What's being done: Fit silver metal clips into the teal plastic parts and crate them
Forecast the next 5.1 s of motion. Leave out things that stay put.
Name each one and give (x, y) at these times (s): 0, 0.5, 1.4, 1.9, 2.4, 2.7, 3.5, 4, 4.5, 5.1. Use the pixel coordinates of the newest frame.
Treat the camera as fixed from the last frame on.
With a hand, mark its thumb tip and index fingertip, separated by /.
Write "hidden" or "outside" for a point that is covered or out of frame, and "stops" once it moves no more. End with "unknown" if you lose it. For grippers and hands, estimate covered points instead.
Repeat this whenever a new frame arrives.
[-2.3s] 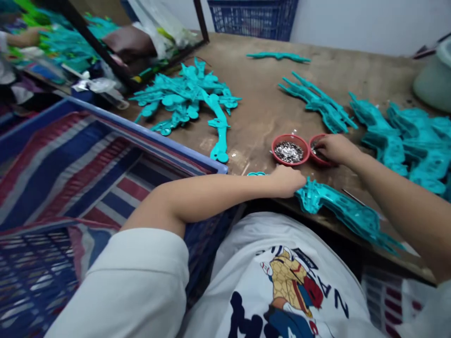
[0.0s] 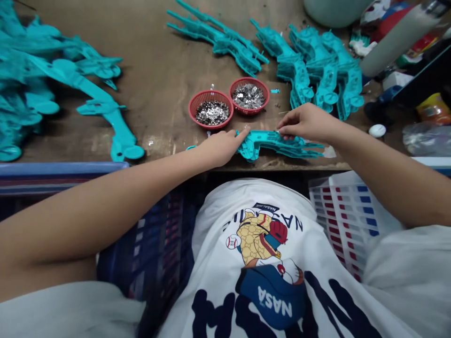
left hand: (228, 145)/(247, 127) (224, 146)/(245, 126) (228, 147)/(248, 127) (232, 144)/(250, 131) (231, 145)/(251, 130) (233, 150)/(244, 129) (238, 157)/(248, 124) (253, 165)/(265, 137) stops

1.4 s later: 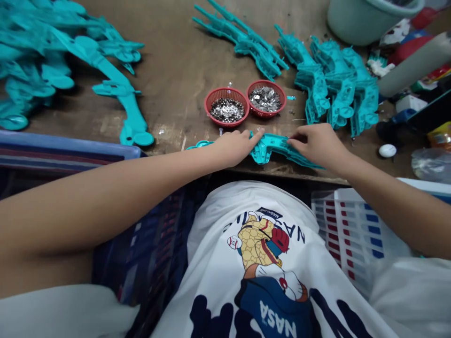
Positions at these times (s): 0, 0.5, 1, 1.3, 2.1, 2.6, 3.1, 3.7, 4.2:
left hand: (239, 146)/(261, 130) (243, 144)/(262, 133) (243, 145)/(263, 132) (243, 150)/(257, 131) (246, 158)/(261, 126) (260, 168)/(277, 141) stops

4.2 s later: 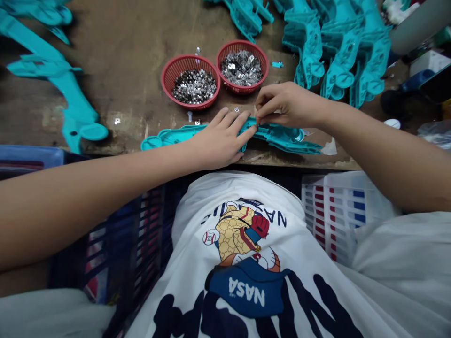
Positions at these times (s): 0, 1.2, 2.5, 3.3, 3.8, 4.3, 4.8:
left hand: (239, 158)/(258, 127) (238, 151)/(253, 124) (241, 148)/(256, 120) (242, 147)/(255, 122) (240, 151)/(252, 109) (236, 150)/(253, 116) (235, 147)/(254, 110)
right hand: (253, 122)/(254, 125) (285, 96)/(277, 91) unknown

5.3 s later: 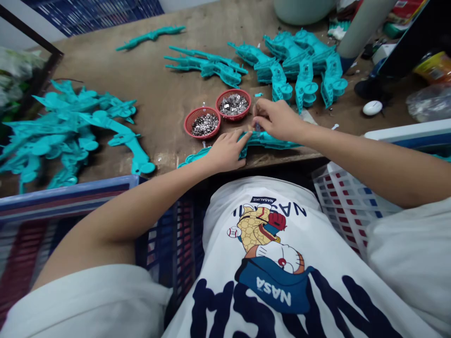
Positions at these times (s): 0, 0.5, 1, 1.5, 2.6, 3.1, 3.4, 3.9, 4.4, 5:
teal bow-shaped plastic part: (245, 143) (246, 141) (243, 141) (241, 142) (233, 144) (233, 146) (234, 147) (247, 168) (242, 146) hidden
teal bow-shaped plastic part: hidden hidden hidden hidden hidden hidden hidden (241, 137) (236, 122) (240, 138)
left hand: (241, 159)/(250, 132) (242, 160)/(251, 133) (247, 157)/(246, 132) (241, 143)/(241, 135) (213, 116)/(218, 118) (229, 169)/(230, 132) (220, 154)/(228, 137) (221, 150)/(221, 144) (219, 139)/(217, 130) (223, 150)/(223, 139)
right hand: (249, 123)/(245, 117) (255, 121)/(248, 122) (259, 134)/(260, 124) (259, 145)/(250, 134) (257, 138)/(246, 121) (263, 148)/(262, 130) (268, 146)/(269, 134) (280, 163)/(283, 157) (275, 151)/(274, 140) (269, 143)/(276, 129)

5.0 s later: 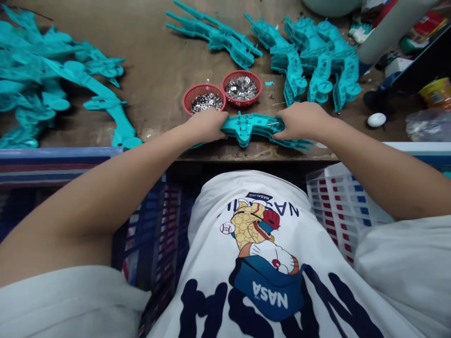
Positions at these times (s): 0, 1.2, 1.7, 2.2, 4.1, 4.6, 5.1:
teal bow-shaped plastic part: (243, 127) (246, 140) (246, 139) (244, 138) (241, 136) (246, 137) (246, 141)
small clear-handled screwdriver: hidden (201, 86) (241, 80) (260, 52) (276, 111) (260, 81) (203, 92)
left hand: (223, 137)/(224, 125) (228, 143)/(232, 137) (226, 144)/(233, 138) (229, 147)/(229, 135) (226, 145)/(223, 135) (228, 144)/(233, 135) (227, 143)/(238, 138)
right hand: (273, 137)/(281, 124) (212, 103)/(206, 105) (246, 94)/(242, 98) (246, 85)/(248, 75) (275, 128)/(277, 134) (252, 116)/(255, 114) (214, 111)/(210, 115)

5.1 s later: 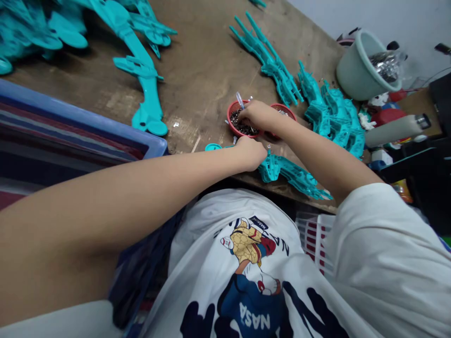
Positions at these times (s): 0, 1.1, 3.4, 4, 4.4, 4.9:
teal bow-shaped plastic part: (270, 168) (268, 163) (259, 166) (263, 162) (260, 162) (265, 163)
small clear-handled screwdriver: (241, 102) (293, 115) (273, 125) (298, 146) (286, 144) hidden
left hand: (253, 163)/(260, 160) (253, 165)/(259, 152) (240, 166)/(252, 154) (249, 167)/(249, 156) (248, 166)/(247, 153) (251, 179)/(279, 141)
right hand: (243, 123)/(236, 125) (266, 126)/(263, 124) (253, 147)/(250, 144) (283, 163)/(284, 164) (282, 164)/(283, 164) (348, 134)/(337, 136)

